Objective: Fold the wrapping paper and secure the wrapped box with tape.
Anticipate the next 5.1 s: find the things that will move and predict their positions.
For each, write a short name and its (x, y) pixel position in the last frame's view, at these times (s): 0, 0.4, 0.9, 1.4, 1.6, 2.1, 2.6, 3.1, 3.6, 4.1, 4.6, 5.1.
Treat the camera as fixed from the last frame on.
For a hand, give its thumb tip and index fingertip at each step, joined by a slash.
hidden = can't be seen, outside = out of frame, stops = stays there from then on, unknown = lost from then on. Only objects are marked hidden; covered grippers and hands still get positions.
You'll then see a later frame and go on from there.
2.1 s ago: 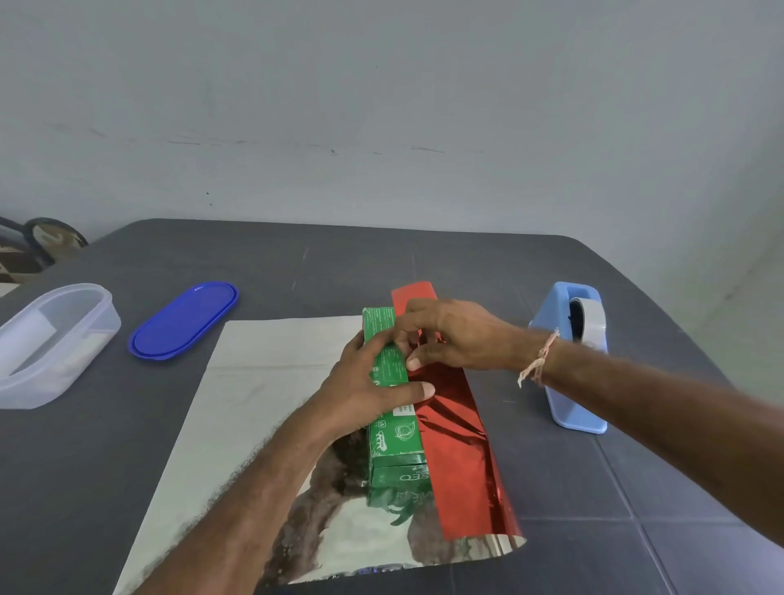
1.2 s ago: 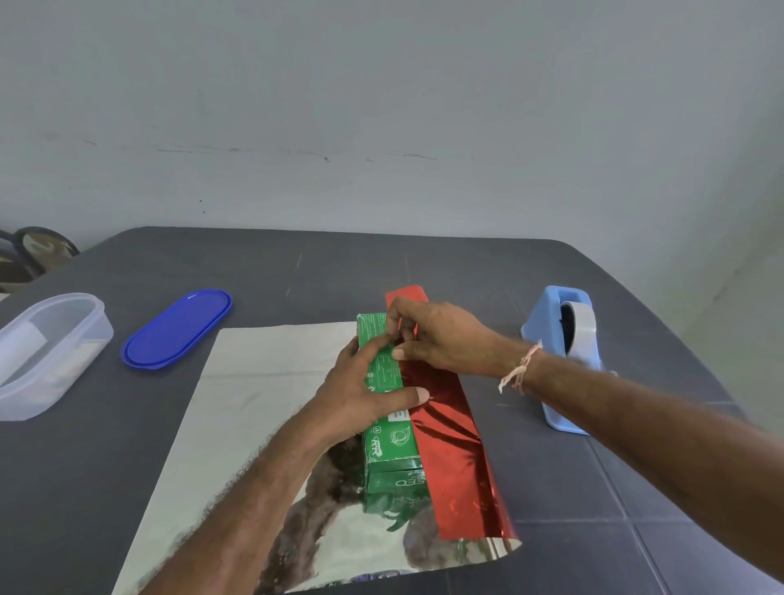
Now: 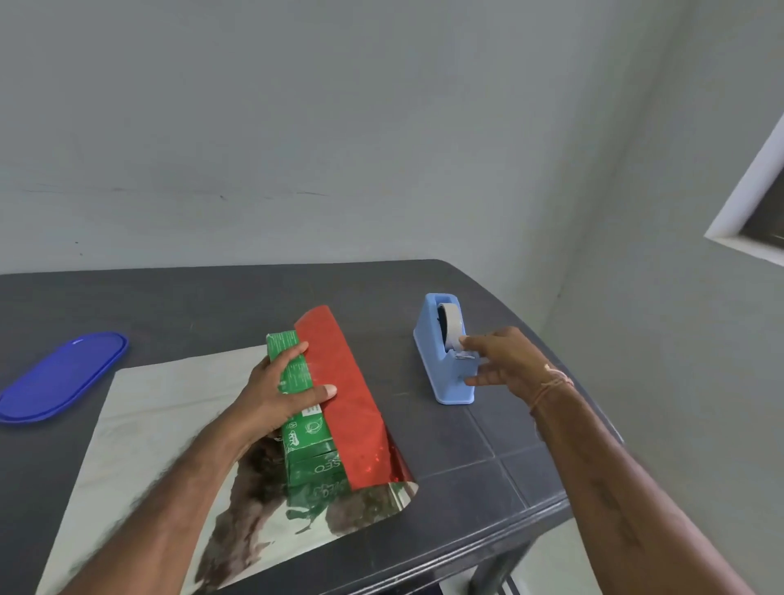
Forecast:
red and silver foil wrapping paper: (227, 454) (225, 457) (226, 458) (229, 458) (229, 459) (228, 460) (231, 451) (233, 446) (236, 439) (236, 435) stops
piece of clear tape: hidden hidden hidden (467, 365) (466, 370) (459, 382) (346, 324) (344, 324) (345, 325) (317, 307) (299, 322) (297, 329)
left hand: (335, 386)/(311, 338) (334, 385)/(311, 336) (338, 386)/(313, 338) (335, 387)/(313, 338) (335, 387)/(312, 338) (335, 388)/(314, 339) (333, 382)/(310, 337) (329, 370)/(299, 327) (321, 346)/(305, 322) (319, 352)/(301, 327) stops
right hand: (456, 344)/(465, 354) (461, 343)/(462, 352) (465, 359)/(464, 376) (465, 369)/(461, 378) (465, 372)/(461, 383) (460, 387)/(459, 397) (351, 348)/(354, 338) (344, 352)/(349, 338) (345, 357)/(349, 341) (323, 314)/(327, 315) (303, 328)/(308, 329) (297, 334)/(304, 334)

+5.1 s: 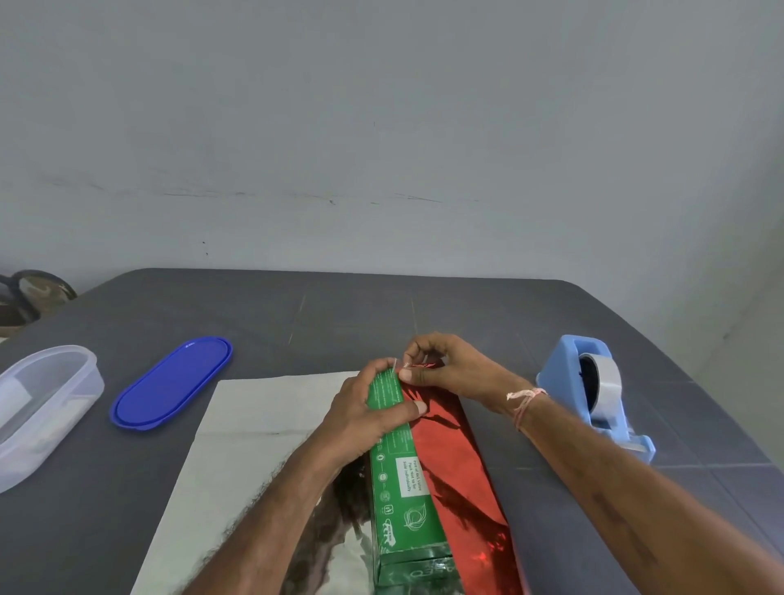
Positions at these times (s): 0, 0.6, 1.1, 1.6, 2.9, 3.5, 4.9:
red and silver foil wrapping paper: (323, 486) (322, 485) (323, 485) (323, 487) (323, 485) (323, 480) (306, 536)
piece of clear tape: (398, 366) (398, 364) (396, 363) (398, 363) (394, 366) (391, 369) (402, 385)
left hand: (425, 404)/(400, 359) (426, 404)/(402, 360) (427, 400)/(398, 353) (429, 405)/(398, 355) (431, 407)/(393, 350) (433, 414)/(393, 350) (460, 498)/(392, 400)
right hand: (398, 373)/(406, 372) (402, 372)/(406, 366) (403, 369)/(405, 364) (398, 369)/(404, 361) (394, 364)/(403, 344) (378, 370)/(407, 330) (624, 417)/(622, 443)

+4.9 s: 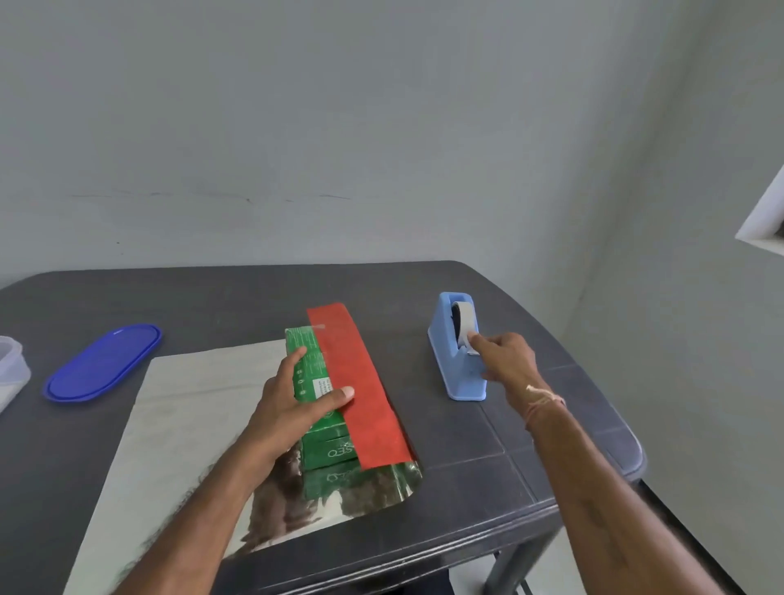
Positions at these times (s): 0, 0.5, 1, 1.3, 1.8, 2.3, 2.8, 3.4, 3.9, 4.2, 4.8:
piece of clear tape: hidden hidden hidden (478, 356) (478, 361) (458, 380) (362, 382) (344, 402) stops
left hand: (355, 386)/(308, 342) (352, 393)/(306, 345) (352, 394)/(306, 346) (352, 393)/(305, 346) (349, 395)/(316, 343) (347, 406)/(331, 355) (353, 423)/(327, 356) (352, 427)/(325, 359) stops
right hand: (471, 334)/(474, 354) (468, 343)/(478, 348) (474, 357)/(482, 365) (477, 361)/(474, 373) (475, 365)/(473, 373) (458, 384)/(452, 394) (365, 383)/(372, 391) (348, 407)/(352, 404) (342, 414)/(346, 407) (341, 414)/(343, 404) (341, 406)/(332, 381)

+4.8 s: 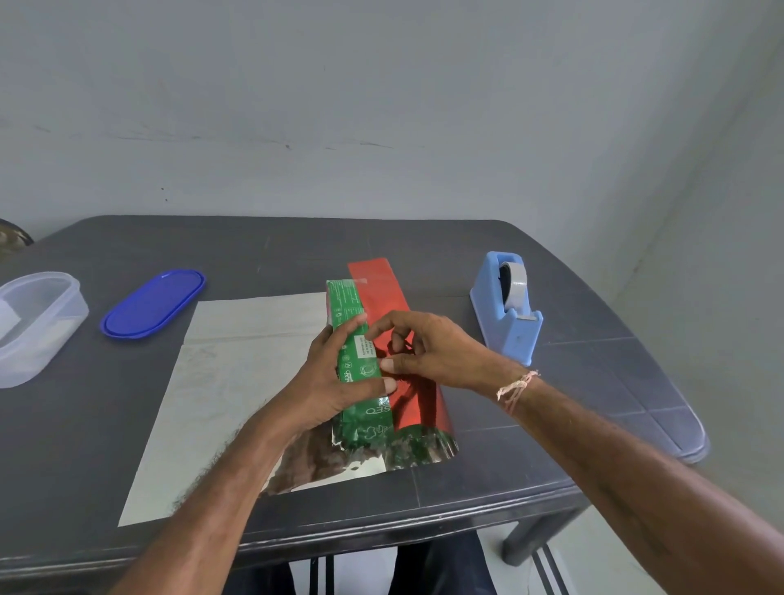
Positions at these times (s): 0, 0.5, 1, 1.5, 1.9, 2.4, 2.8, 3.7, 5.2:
red and silver foil wrapping paper: (288, 385) (290, 385) (288, 387) (298, 387) (310, 386) (311, 386) (311, 385) (318, 380) (391, 372)
left hand: (391, 385)/(365, 313) (391, 383)/(364, 312) (394, 384)/(366, 312) (310, 337)/(281, 319) (242, 364)/(178, 363) (222, 362)/(174, 363) (214, 361)/(183, 364) (220, 330)/(225, 300) (419, 276)/(390, 267)
right hand: (382, 362)/(373, 336) (361, 354)/(380, 332) (375, 335)/(396, 307) (382, 343)/(400, 325) (378, 342)/(397, 324) (378, 338)/(400, 319) (378, 339)/(400, 322) (378, 339)/(399, 322) (448, 286)/(412, 332)

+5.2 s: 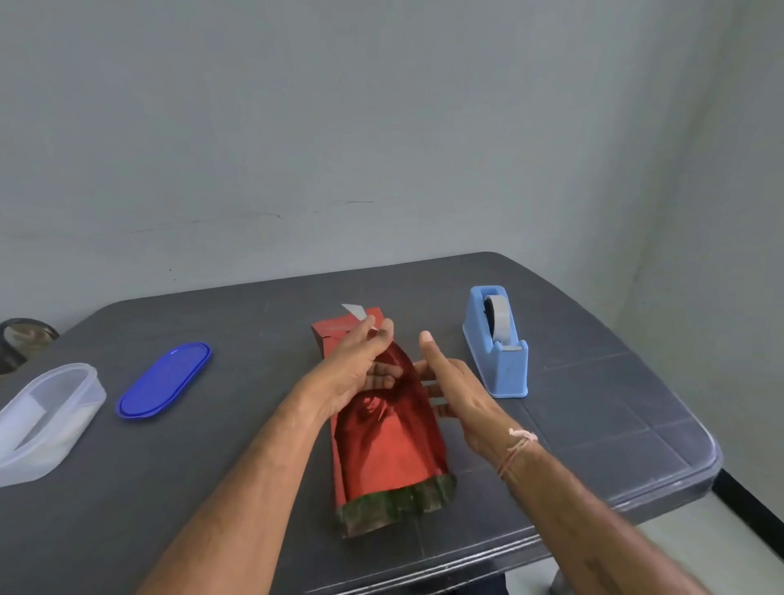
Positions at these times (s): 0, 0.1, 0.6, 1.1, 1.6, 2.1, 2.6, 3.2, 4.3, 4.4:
left hand: (399, 324)/(374, 317) (396, 313)/(371, 305) (375, 352)/(366, 322) (391, 376)/(356, 336) (355, 340)/(328, 322) (322, 318)/(327, 328) (329, 313)/(332, 318) (372, 361)/(336, 329) stops
right hand: (424, 331)/(400, 378) (409, 330)/(409, 382) (401, 363)/(415, 375) (392, 348)/(398, 367) (377, 353)/(397, 360) (378, 353)/(394, 361) (382, 351)/(394, 360) (393, 350)/(402, 362) (396, 356)/(400, 368) (396, 356)/(400, 367)

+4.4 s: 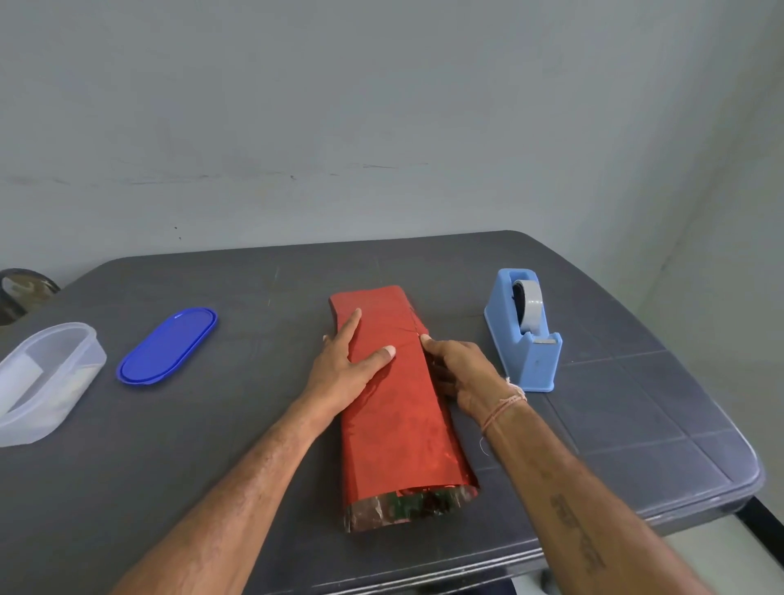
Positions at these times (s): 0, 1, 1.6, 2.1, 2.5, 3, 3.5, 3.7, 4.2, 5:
long green carton box: hidden hidden (357, 483) (362, 478) (379, 458) (381, 455) (383, 461) (384, 463) (386, 464) (390, 453)
red and silver foil wrapping paper: (394, 402) (362, 396) (346, 400) (349, 398) (359, 385) stops
left hand: (395, 345)/(357, 305) (336, 343)/(325, 317) (315, 347)/(306, 304) (321, 346)/(312, 306) (332, 337)/(323, 300) stops
right hand: (416, 340)/(418, 351) (342, 310)/(367, 326) (305, 321)/(332, 338) (342, 335)/(344, 318) (353, 325)/(345, 313) (364, 302)/(357, 293) (336, 273)/(353, 289) (337, 282)/(350, 285) (341, 279)/(352, 285) (364, 307)/(370, 321)

